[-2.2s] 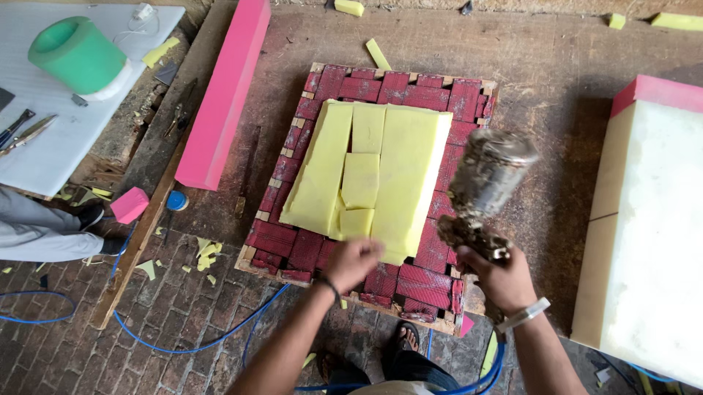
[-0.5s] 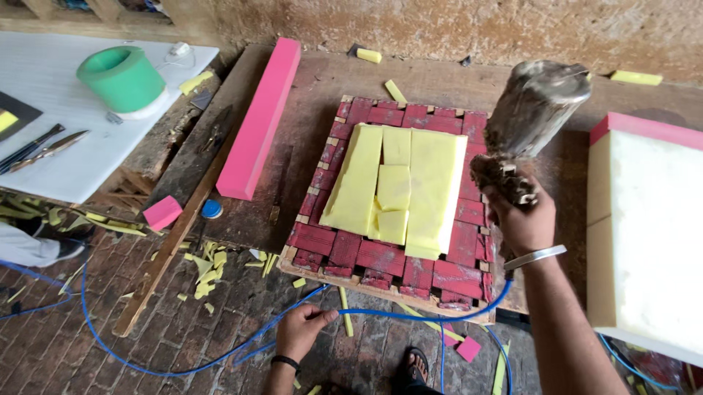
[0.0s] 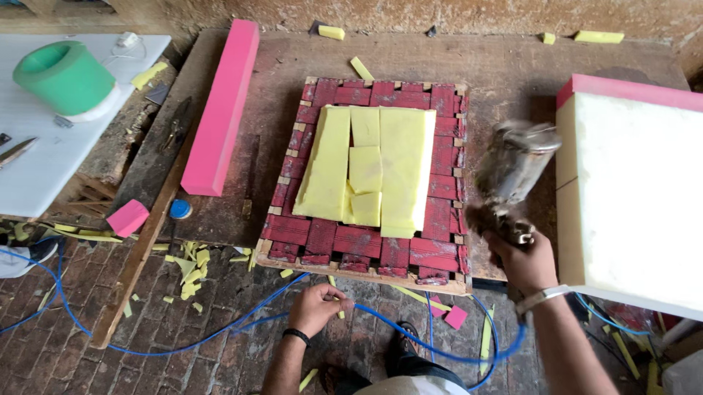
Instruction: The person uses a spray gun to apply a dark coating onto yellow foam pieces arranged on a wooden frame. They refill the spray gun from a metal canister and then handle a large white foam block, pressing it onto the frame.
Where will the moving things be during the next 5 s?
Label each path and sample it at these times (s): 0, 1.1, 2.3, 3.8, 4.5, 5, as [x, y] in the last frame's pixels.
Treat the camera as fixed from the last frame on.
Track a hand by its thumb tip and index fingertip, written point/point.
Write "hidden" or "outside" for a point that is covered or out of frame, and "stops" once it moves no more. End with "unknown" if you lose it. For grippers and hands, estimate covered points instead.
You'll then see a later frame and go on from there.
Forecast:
crusty metal spray gun: [509, 192] [345, 240] [405, 191] [170, 344] outside outside
round metal spray gun lid: [528, 136] [293, 228] [217, 220] hidden hidden hidden
blue air hose: [423, 345] outside stops
left hand: [349, 302]/[341, 301] [307, 265]/[284, 194] [195, 221]/[232, 216] outside outside outside
right hand: [488, 235]/[497, 225] [359, 275]/[361, 240] [393, 234]/[400, 215] [227, 353]/[205, 338] outside outside

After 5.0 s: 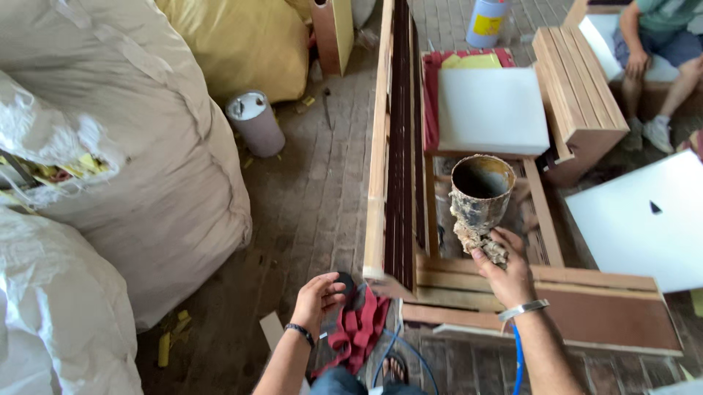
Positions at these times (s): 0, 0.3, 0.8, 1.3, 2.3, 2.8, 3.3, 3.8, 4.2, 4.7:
crusty metal spray gun: [480, 211] [445, 171] [338, 125] [301, 71] [323, 24] outside outside [378, 5] [384, 7] [377, 31]
blue air hose: [518, 357] [518, 357] [518, 357] [518, 357] [518, 357] [372, 147] [366, 58] [334, 24] [329, 19] outside
left hand: [328, 279]/[337, 276] [409, 274]/[412, 257] [345, 197]/[332, 164] [322, 128]/[320, 114] [333, 65]/[335, 54] [326, 23]/[326, 13] outside [354, 24]/[360, 27] [347, 17]/[359, 17] [342, 29]/[353, 35]
right hand: [476, 250]/[486, 232] [439, 207]/[464, 185] [329, 155]/[352, 134] [395, 147]/[406, 164] [351, 78]/[360, 76] [367, 127]/[376, 138] [341, 58]/[355, 64] outside outside [360, 26]/[371, 35]

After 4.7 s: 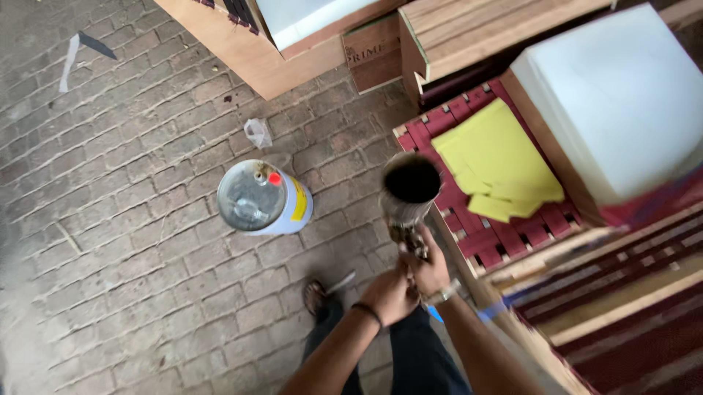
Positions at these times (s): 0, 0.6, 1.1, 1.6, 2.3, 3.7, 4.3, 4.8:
crusty metal spray gun: [408, 211] [391, 187] [423, 207] [455, 235] [467, 154] [446, 149] [443, 150] [440, 149]
metal canister with red cap and yellow label: [264, 199] [285, 188] [290, 181] [332, 137] [450, 30] outside outside outside
left hand: [414, 291]/[409, 265] [280, 206]/[283, 209] [297, 188]/[295, 192] [338, 149]/[331, 153] [453, 31]/[442, 33] [469, 44]/[446, 60] [467, 63]/[449, 75] [460, 76]/[445, 86]
right hand: [402, 250]/[417, 222] [391, 210]/[400, 199] [403, 228]/[415, 222] [425, 233]/[439, 226] [450, 177]/[469, 170] [434, 173]/[449, 170] stops

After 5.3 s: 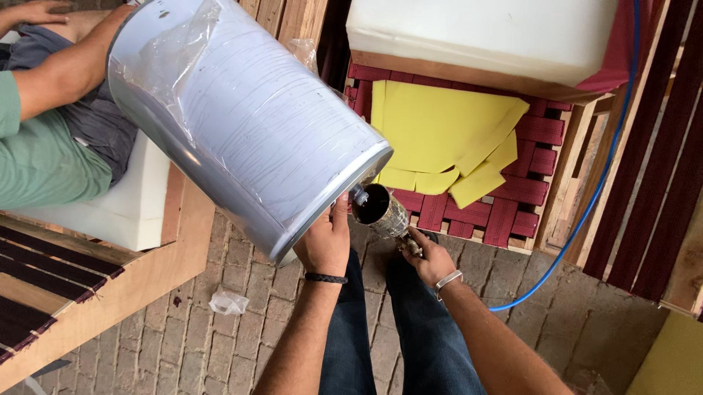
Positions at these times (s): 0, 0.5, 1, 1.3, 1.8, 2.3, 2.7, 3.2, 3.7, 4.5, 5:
crusty metal spray gun: [388, 216] [390, 219] [391, 218] [393, 222] [377, 204] [366, 197] [381, 183] [425, 170] [446, 152] [458, 145] [456, 154]
metal canister with red cap and yellow label: [248, 126] [246, 130] [249, 132] [256, 126] [237, 96] [229, 103] [252, 104] [247, 95] [265, 100] [256, 104] [272, 189]
left hand: [345, 194]/[343, 205] [344, 198]/[343, 209] [345, 200]/[340, 210] [339, 197]/[335, 209] [282, 139]/[286, 165] [249, 99]/[254, 133] [260, 82]/[266, 116] [231, 56]/[242, 92] [247, 79]/[265, 110] [227, 104]/[247, 126] [242, 180]/[252, 196]
right hand: [405, 254]/[410, 225] [407, 255]/[412, 226] [408, 256]/[413, 227] [408, 259]/[415, 230] [393, 246]/[399, 217] [382, 236]/[388, 206] [392, 223]/[399, 196] [431, 214]/[439, 184] [453, 198]/[463, 170] [455, 196]/[466, 165] [448, 199]/[459, 172]

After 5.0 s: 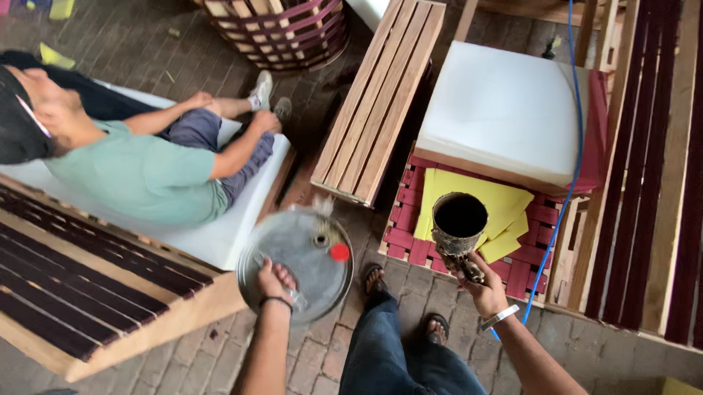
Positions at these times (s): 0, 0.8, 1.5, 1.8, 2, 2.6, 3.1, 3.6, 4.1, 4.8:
crusty metal spray gun: [458, 235] [415, 221] [408, 223] [419, 215] [445, 217] [624, 233] outside outside outside outside
blue air hose: [567, 203] [567, 203] [567, 203] [567, 203] [567, 203] [560, 279] [654, 304] outside outside outside
metal canister with red cap and yellow label: [295, 264] [286, 354] [292, 383] [299, 394] [301, 387] hidden hidden hidden hidden hidden
left hand: [265, 256]/[275, 272] [266, 365]/[272, 367] outside/[282, 391] outside [294, 364]/[301, 358] outside outside outside outside/[693, 212] outside
right hand: [456, 272]/[462, 249] [413, 258]/[410, 241] [412, 265]/[409, 252] [426, 259]/[420, 240] [442, 266]/[439, 246] [584, 296]/[603, 262] outside outside outside outside

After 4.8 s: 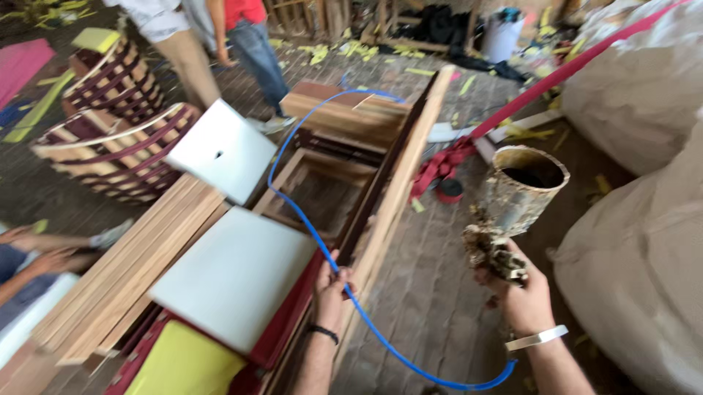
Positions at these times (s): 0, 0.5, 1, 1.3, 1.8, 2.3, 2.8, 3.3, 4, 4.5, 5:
crusty metal spray gun: [507, 214] [528, 131] [522, 54] [500, 9] outside outside outside outside outside outside outside
blue air hose: [338, 274] [324, 202] [391, 120] [373, 120] [340, 96] [313, 70] [304, 83] [284, 61] stops
left hand: [344, 271]/[337, 254] [315, 176]/[315, 174] [396, 90]/[387, 83] [368, 83]/[357, 81] [327, 64]/[320, 61] [307, 35]/[294, 37] [291, 47]/[288, 52] outside outside outside outside
right hand: [484, 274]/[498, 236] [503, 177]/[523, 150] [515, 84]/[524, 72] [495, 34]/[500, 29] outside outside outside outside outside outside outside

